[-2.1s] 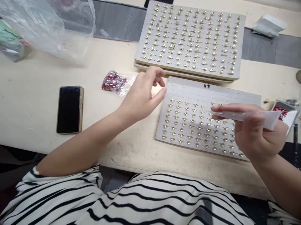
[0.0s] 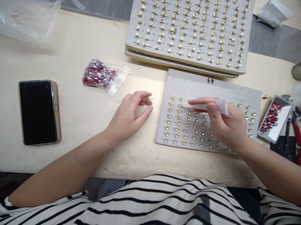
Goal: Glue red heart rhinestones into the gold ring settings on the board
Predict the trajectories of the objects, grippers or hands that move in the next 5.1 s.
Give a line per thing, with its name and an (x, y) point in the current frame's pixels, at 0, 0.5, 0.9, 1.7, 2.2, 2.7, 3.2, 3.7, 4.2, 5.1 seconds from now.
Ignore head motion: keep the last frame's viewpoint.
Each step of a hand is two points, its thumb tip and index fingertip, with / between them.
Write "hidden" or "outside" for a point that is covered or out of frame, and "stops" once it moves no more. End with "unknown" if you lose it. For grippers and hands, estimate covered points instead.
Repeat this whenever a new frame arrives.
white translucent glue tube: (208, 107) (219, 106) (211, 101) (226, 105) (225, 104) (230, 110) (223, 109) (235, 117) (220, 117) (230, 140)
right hand: (205, 106)/(191, 105) (214, 105)/(197, 100) (208, 100)/(193, 97) (224, 103)/(207, 99) (221, 102)/(206, 100) (224, 109)/(208, 106) (218, 107)/(204, 106) (230, 115)/(213, 110) (216, 116)/(201, 114) (226, 143)/(215, 128)

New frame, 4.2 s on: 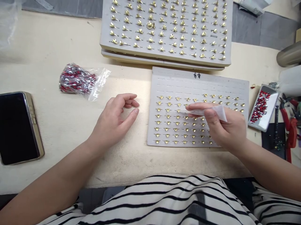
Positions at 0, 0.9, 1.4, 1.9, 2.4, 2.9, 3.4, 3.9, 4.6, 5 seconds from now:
white translucent glue tube: (207, 113) (218, 136) (207, 132) (212, 138) (195, 134) (193, 134) (193, 134) (182, 130) (192, 140) (184, 138)
right hand: (202, 113)/(189, 112) (214, 139)/(203, 124) (202, 134)/(194, 121) (208, 141)/(199, 124) (190, 136)/(182, 120) (190, 136)/(180, 122) (188, 137)/(178, 120) (178, 133)/(167, 119) (188, 143)/(175, 126) (179, 140)/(168, 126)

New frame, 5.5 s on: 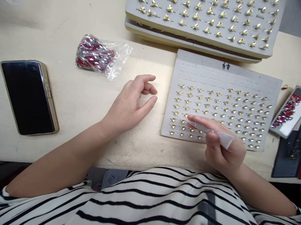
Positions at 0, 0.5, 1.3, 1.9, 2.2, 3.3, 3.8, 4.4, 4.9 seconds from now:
white translucent glue tube: (213, 134) (226, 146) (224, 146) (221, 137) (224, 139) (239, 143) (234, 139) (237, 149) (231, 146)
right hand: (207, 137)/(197, 118) (219, 147)/(208, 127) (217, 149)/(209, 130) (214, 139)/(207, 121) (218, 141)/(209, 123) (228, 144)/(220, 126) (227, 140)/(218, 123) (227, 150)/(219, 131) (223, 146)/(215, 129)

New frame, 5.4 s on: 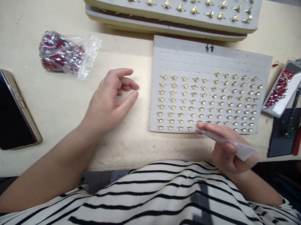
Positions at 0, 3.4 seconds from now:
white translucent glue tube: (229, 144) (195, 152)
right hand: (218, 145)/(205, 126) (191, 155)/(176, 136)

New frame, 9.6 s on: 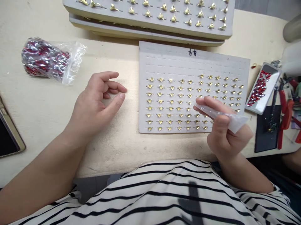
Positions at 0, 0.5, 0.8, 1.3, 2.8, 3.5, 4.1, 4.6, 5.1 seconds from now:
white translucent glue tube: (223, 117) (212, 110) (212, 110) (223, 102) (213, 91) (215, 92) (226, 93) (224, 92) (237, 95)
right hand: (213, 120)/(208, 101) (206, 112)/(201, 95) (204, 113)/(200, 96) (215, 102)/(209, 85) (209, 94)/(200, 77) (210, 94)/(203, 76) (222, 94)/(217, 75) (219, 92)/(211, 77) (233, 93)/(229, 74)

